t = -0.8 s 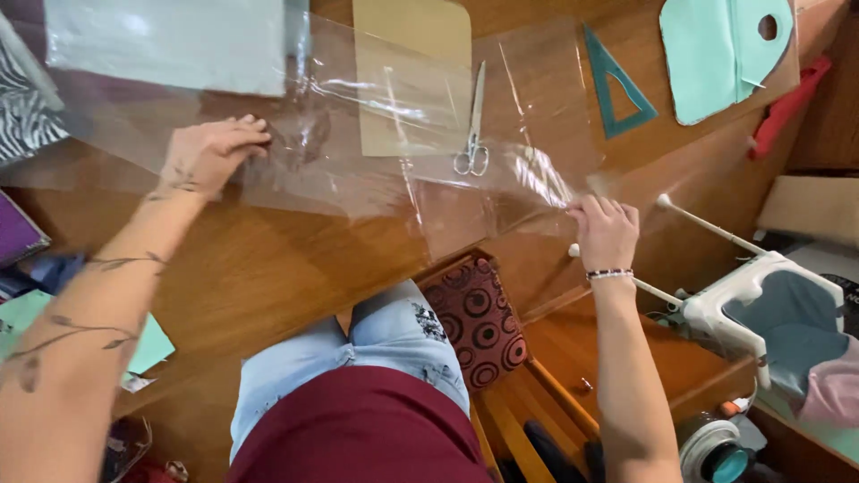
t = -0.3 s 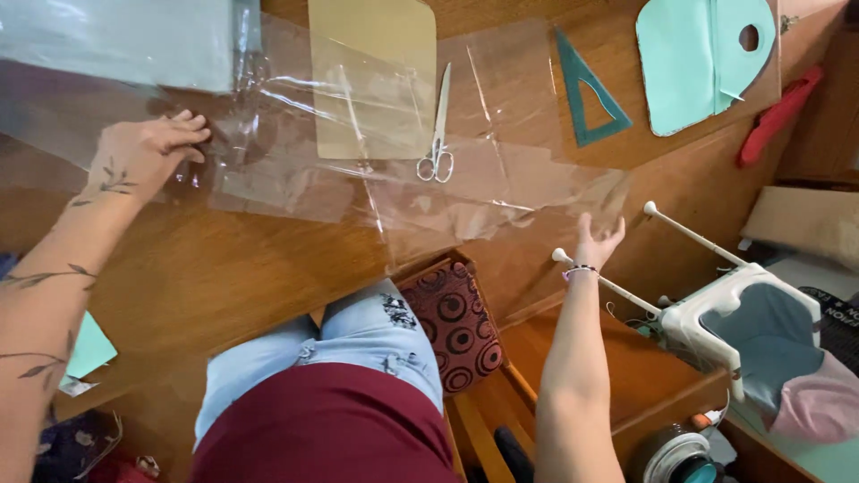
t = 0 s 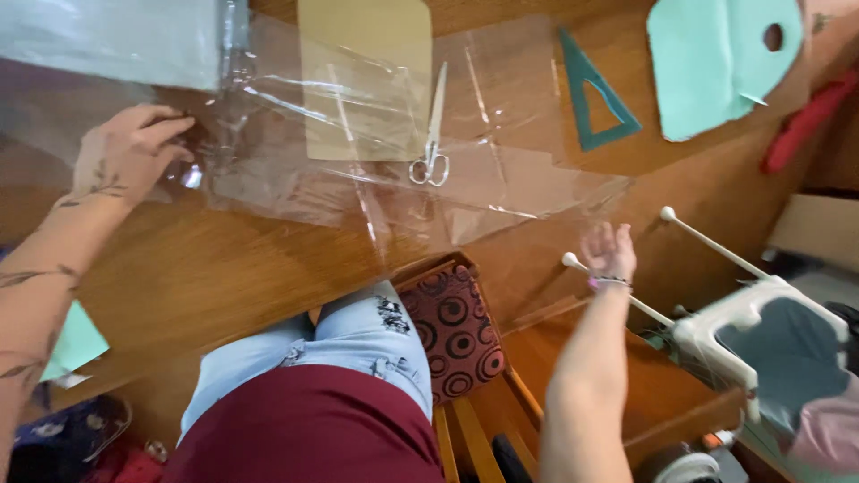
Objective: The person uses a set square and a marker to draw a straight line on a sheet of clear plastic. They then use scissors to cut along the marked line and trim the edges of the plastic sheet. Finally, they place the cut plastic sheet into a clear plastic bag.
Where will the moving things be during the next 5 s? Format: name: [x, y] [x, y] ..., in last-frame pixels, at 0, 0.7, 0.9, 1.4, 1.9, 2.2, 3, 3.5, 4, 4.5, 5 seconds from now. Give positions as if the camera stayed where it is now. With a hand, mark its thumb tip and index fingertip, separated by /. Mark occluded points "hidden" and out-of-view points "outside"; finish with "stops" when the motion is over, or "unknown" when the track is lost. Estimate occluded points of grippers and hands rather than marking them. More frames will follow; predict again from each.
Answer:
large clear plastic sheet: [329, 154] [306, 162] [305, 162] [293, 147] [287, 140] [236, 100] [200, 56] [312, 115] [312, 115] [318, 130] [310, 121]
left hand: [183, 147]/[190, 124] [174, 133]/[172, 136] [171, 131]/[166, 131] [60, 96]/[59, 98] [31, 106]/[49, 112] outside unknown
right hand: [626, 227]/[619, 230] [565, 201]/[578, 195] [554, 210]/[536, 215] [296, 226]/[293, 184] [292, 167]/[270, 158] [326, 66]/[266, 45] outside [530, 183]/[556, 181] [567, 239]/[559, 234] [431, 202]/[443, 187] [433, 190]/[436, 187]

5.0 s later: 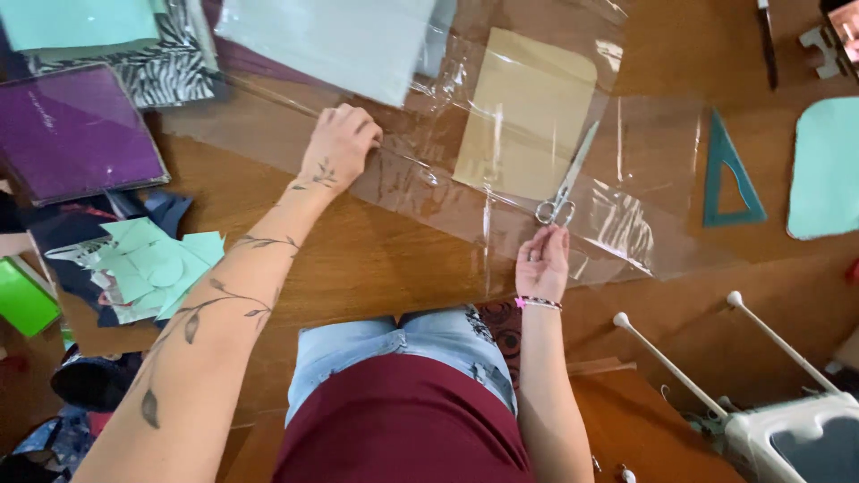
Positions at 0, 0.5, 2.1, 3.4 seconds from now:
large clear plastic sheet: [450, 141] [443, 124] [462, 97] [378, 36]
left hand: [384, 143]/[374, 139] [250, 96]/[243, 90] outside [213, 132]/outside
right hand: [562, 231]/[563, 228] [630, 257]/[628, 258] [540, 244]/[533, 293] outside

